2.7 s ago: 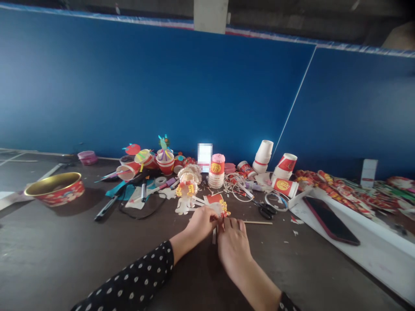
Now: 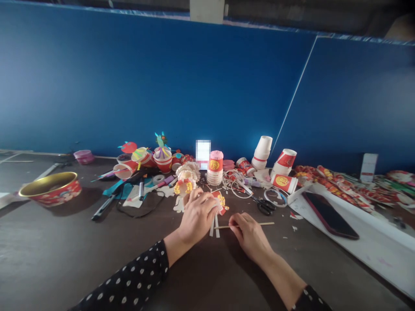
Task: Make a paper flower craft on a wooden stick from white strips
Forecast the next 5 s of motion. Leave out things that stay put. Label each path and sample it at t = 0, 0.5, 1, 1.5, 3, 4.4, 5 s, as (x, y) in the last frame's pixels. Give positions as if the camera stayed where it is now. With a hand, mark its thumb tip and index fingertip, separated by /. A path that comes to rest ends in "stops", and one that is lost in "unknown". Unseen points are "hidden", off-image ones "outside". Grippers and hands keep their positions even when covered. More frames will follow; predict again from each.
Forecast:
wooden stick: (245, 225) (247, 227) (260, 229) (257, 228) (259, 231) (259, 231) (253, 231)
left hand: (218, 206)/(218, 208) (221, 241)/(216, 230) (219, 233)/(215, 233) (219, 230)/(219, 229) (215, 233)/(217, 236) stops
right hand: (233, 223)/(231, 228) (235, 226)/(232, 228) (228, 229)/(226, 232) (224, 234)/(221, 231) (222, 231)/(220, 236) (226, 229)/(222, 234) (223, 240)/(221, 246)

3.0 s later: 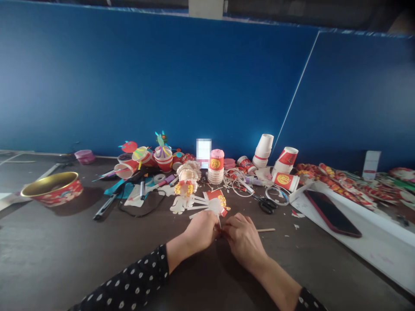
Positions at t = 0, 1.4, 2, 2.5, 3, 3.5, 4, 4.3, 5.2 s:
wooden stick: (261, 230) (261, 230) (255, 230) (255, 227) (257, 226) (253, 224) (253, 222) (254, 220) (254, 218)
left hand: (217, 232)/(219, 235) (215, 232)/(219, 236) (215, 230)/(218, 236) (217, 230)/(217, 232) (217, 228)/(217, 232) (214, 227)/(219, 231) (210, 221)/(218, 223) (215, 222)/(217, 224) (206, 215)/(214, 218)
right hand: (224, 230)/(222, 235) (228, 228)/(224, 233) (225, 239)/(223, 245) (224, 233)/(221, 235) (232, 235)/(220, 225) (227, 238)/(219, 230) (230, 232)/(218, 224) (226, 227)/(219, 223) (229, 229)/(219, 219)

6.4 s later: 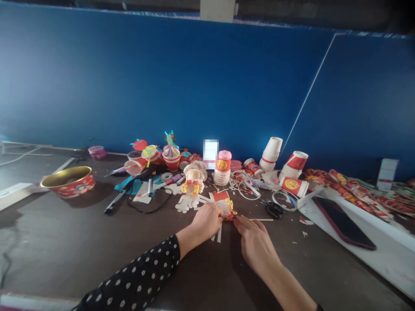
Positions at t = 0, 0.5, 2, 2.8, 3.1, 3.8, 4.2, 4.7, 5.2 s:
wooden stick: (257, 219) (267, 219) (261, 220) (268, 221) (268, 221) (268, 221) (268, 221) (264, 222) (264, 223)
left hand: (219, 217)/(222, 223) (225, 216)/(224, 221) (225, 216)/(225, 220) (226, 216)/(224, 221) (224, 217)/(225, 220) (224, 218)/(224, 220) (224, 217)/(225, 220) (226, 216)/(225, 218) (232, 228)/(229, 222)
right hand: (245, 234)/(232, 220) (243, 226)/(230, 220) (255, 218)/(250, 223) (231, 215)/(226, 217) (233, 216)/(227, 219) (233, 218)/(226, 221) (230, 217)/(224, 222) (242, 216)/(234, 209) (246, 222)/(245, 227)

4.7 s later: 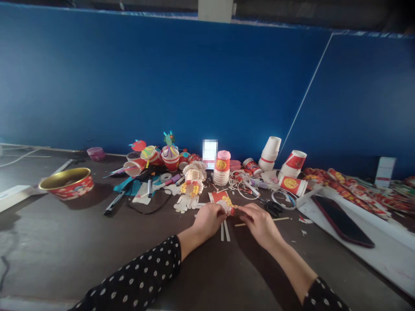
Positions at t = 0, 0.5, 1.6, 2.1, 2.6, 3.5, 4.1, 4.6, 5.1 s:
wooden stick: (263, 221) (263, 223) (273, 226) (271, 231) (270, 231) (267, 231) (270, 236) (272, 238) (272, 239)
left hand: (225, 215)/(224, 218) (231, 228)/(229, 222) (234, 236)/(230, 231) (233, 231)/(231, 235) (231, 236)/(230, 239) (227, 238)/(227, 242) (231, 240)/(230, 240) (228, 238)/(231, 241) (222, 235)/(232, 240)
right hand: (242, 216)/(234, 209) (245, 222)/(244, 226) (239, 227)/(239, 232) (235, 233)/(234, 234) (234, 233)/(234, 236) (233, 235)/(231, 239) stops

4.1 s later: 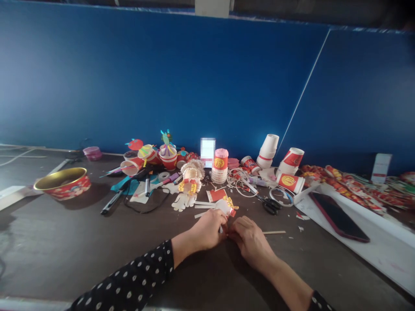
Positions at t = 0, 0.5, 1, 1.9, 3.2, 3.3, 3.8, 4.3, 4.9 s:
wooden stick: (267, 232) (269, 234) (269, 235) (268, 235) (262, 230) (263, 230) (261, 228) stops
left hand: (228, 237)/(227, 237) (225, 235)/(228, 238) (219, 232)/(229, 237) (225, 235)/(226, 240) (215, 223)/(224, 224) (215, 223)/(224, 224) (224, 229)/(226, 232) (224, 230)/(227, 233) (214, 222)/(222, 224)
right hand: (232, 232)/(230, 236) (232, 233)/(231, 236) (231, 232)/(230, 236) (236, 232)/(231, 239) (233, 237)/(228, 232) (232, 236)/(227, 231) (231, 234)/(225, 230) (236, 244)/(226, 233) (235, 238)/(226, 227)

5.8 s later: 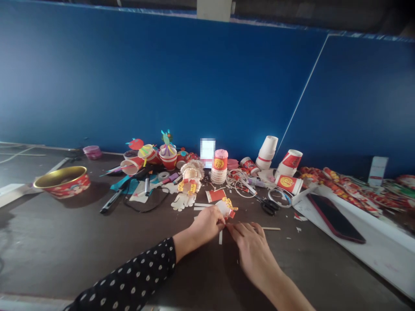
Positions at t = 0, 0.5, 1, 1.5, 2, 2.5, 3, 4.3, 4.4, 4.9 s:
wooden stick: (266, 228) (264, 228) (262, 225) (262, 224) (257, 223) (262, 221) (266, 222) (264, 218) stops
left hand: (223, 224)/(227, 229) (217, 222)/(225, 224) (224, 221)/(224, 223) (223, 220)/(223, 223) (222, 219)/(222, 221) (226, 216)/(224, 219) (226, 216)/(222, 221) (221, 216)/(221, 219) stops
right hand: (240, 238)/(226, 226) (237, 235)/(226, 227) (234, 229)/(225, 223) (238, 235)/(225, 222) (236, 234)/(225, 219) (238, 230)/(225, 217) (235, 220)/(226, 221) (229, 215)/(223, 215) stops

